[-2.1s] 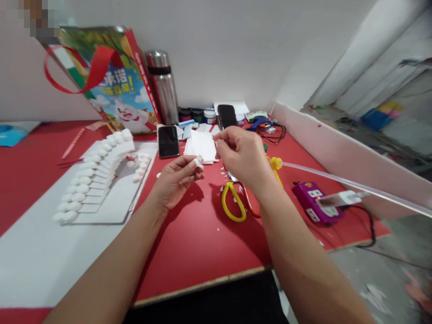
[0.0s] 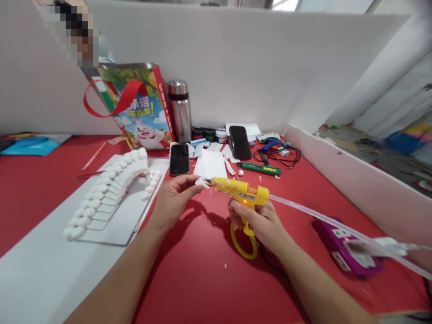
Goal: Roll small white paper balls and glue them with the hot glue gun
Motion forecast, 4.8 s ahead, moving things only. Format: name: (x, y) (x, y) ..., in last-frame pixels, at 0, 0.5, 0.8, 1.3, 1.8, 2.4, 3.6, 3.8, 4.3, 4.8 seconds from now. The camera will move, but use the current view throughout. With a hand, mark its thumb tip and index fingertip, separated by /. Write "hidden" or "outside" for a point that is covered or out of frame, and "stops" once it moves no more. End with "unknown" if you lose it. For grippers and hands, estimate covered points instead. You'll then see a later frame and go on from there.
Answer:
left hand: (207, 185)/(203, 179) (207, 186)/(204, 181) (207, 187)/(204, 181) (206, 186)/(202, 180) (208, 187)/(204, 180) (207, 186)/(203, 180) (207, 188)/(206, 188) (206, 187)/(204, 187) (204, 185)/(200, 187) (206, 187)/(205, 187)

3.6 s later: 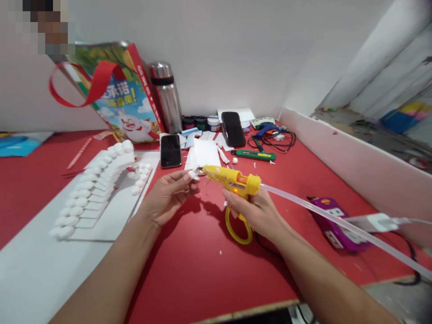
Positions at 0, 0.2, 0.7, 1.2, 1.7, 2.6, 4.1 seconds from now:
small white paper ball: (194, 175) (193, 174) (190, 172) (193, 174) (195, 175) (193, 174) (206, 182)
yellow hot glue gun: (234, 182) (236, 181) (238, 181) (242, 179) (236, 181) (240, 178) (280, 176)
left hand: (196, 177)/(196, 178) (195, 176)/(194, 177) (193, 175)/(190, 176) (195, 176)/(195, 176) (198, 176)/(194, 172) (195, 175)/(195, 175) (211, 188)/(208, 181)
right hand: (224, 192)/(233, 208) (225, 191)/(234, 208) (226, 192)/(236, 209) (228, 190)/(238, 208) (225, 191)/(237, 208) (227, 188)/(236, 206) (207, 182)/(211, 178)

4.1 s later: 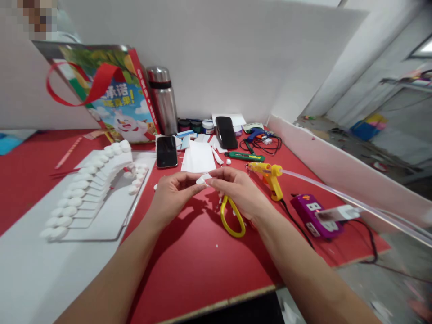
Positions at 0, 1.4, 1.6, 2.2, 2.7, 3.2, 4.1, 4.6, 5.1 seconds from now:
left hand: (209, 185)/(205, 179) (210, 186)/(208, 181) (211, 186)/(208, 182) (210, 186)/(206, 182) (208, 183)/(202, 182) (207, 182)/(200, 181) (204, 182)/(195, 180) (202, 177)/(198, 180) (204, 179)/(198, 185)
right hand: (205, 180)/(208, 177) (208, 181)/(213, 182) (208, 183)/(213, 183) (206, 184)/(210, 184) (211, 192)/(207, 183) (212, 196)/(203, 183) (210, 197)/(196, 178) (212, 193)/(198, 171) (208, 197)/(199, 175)

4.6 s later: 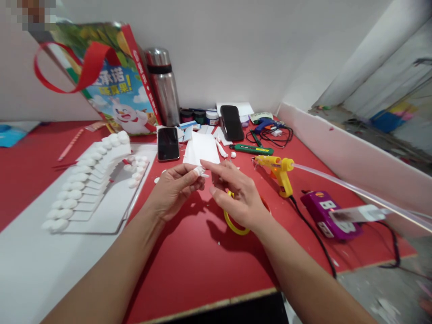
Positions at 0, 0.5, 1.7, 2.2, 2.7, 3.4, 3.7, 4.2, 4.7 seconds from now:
left hand: (203, 171)/(199, 174) (205, 173)/(199, 180) (206, 173)/(204, 179) (205, 173)/(202, 180) (206, 173)/(201, 181) (208, 181)/(202, 177) (206, 180)/(202, 175) (206, 178)/(200, 181) (211, 181)/(202, 181)
right hand: (214, 189)/(199, 165) (210, 192)/(200, 169) (209, 191)/(198, 172) (208, 191)/(200, 174) (205, 193)/(200, 173) (208, 188)/(199, 173) (209, 185)/(200, 173) (211, 180)/(205, 179) (213, 172)/(216, 181)

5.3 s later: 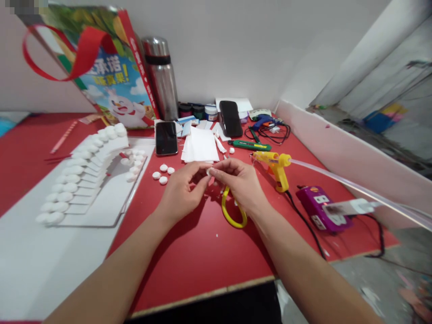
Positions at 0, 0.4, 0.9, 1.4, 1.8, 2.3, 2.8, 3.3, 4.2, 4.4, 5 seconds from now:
small white paper ball: (210, 171) (209, 172) (209, 175) (211, 173) (202, 168) (206, 170) (203, 166) (205, 165) (211, 169) (213, 171) (214, 172)
scissors with yellow and red handles: (235, 198) (235, 198) (235, 198) (235, 198) (235, 198) (235, 198) (236, 191) (239, 190) (245, 203) (241, 201) (236, 200)
left hand: (210, 176)/(214, 168) (209, 172)/(213, 170) (207, 174)/(214, 174) (212, 177)/(215, 173) (207, 170)/(202, 169) (205, 169)/(206, 171) (200, 167)/(203, 165) (201, 171)/(199, 164) (212, 175)/(207, 167) (214, 175)/(209, 168) (213, 175)/(209, 171)
right hand: (208, 170)/(213, 171) (207, 173)/(212, 172) (207, 174)/(213, 175) (211, 172)/(216, 173) (216, 163)/(219, 166) (212, 169)/(210, 165) (225, 183)/(234, 184) (242, 197)/(248, 188) (222, 220)/(236, 188) (218, 222)/(234, 187) (210, 218)/(227, 183)

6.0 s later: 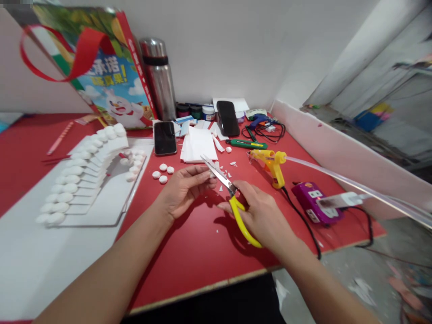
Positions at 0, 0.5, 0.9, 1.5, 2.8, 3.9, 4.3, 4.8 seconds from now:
small white paper ball: (212, 173) (212, 172) (208, 170) (202, 164) (203, 164) (199, 163) (203, 165) (201, 161)
scissors with yellow and red handles: (237, 197) (242, 191) (236, 187) (239, 193) stops
left hand: (214, 175)/(211, 171) (212, 175)/(212, 168) (211, 171)/(209, 167) (207, 165)/(202, 159) (206, 166)/(201, 161) (203, 163)/(198, 160) (204, 165)/(204, 161) (206, 165)/(199, 155)
right hand: (222, 201)/(230, 188) (231, 191)/(243, 185) (235, 188)/(241, 185) (205, 167)/(203, 165) (206, 162)/(208, 163) (203, 166)/(206, 161) (200, 166)/(204, 166) (210, 166)/(207, 164)

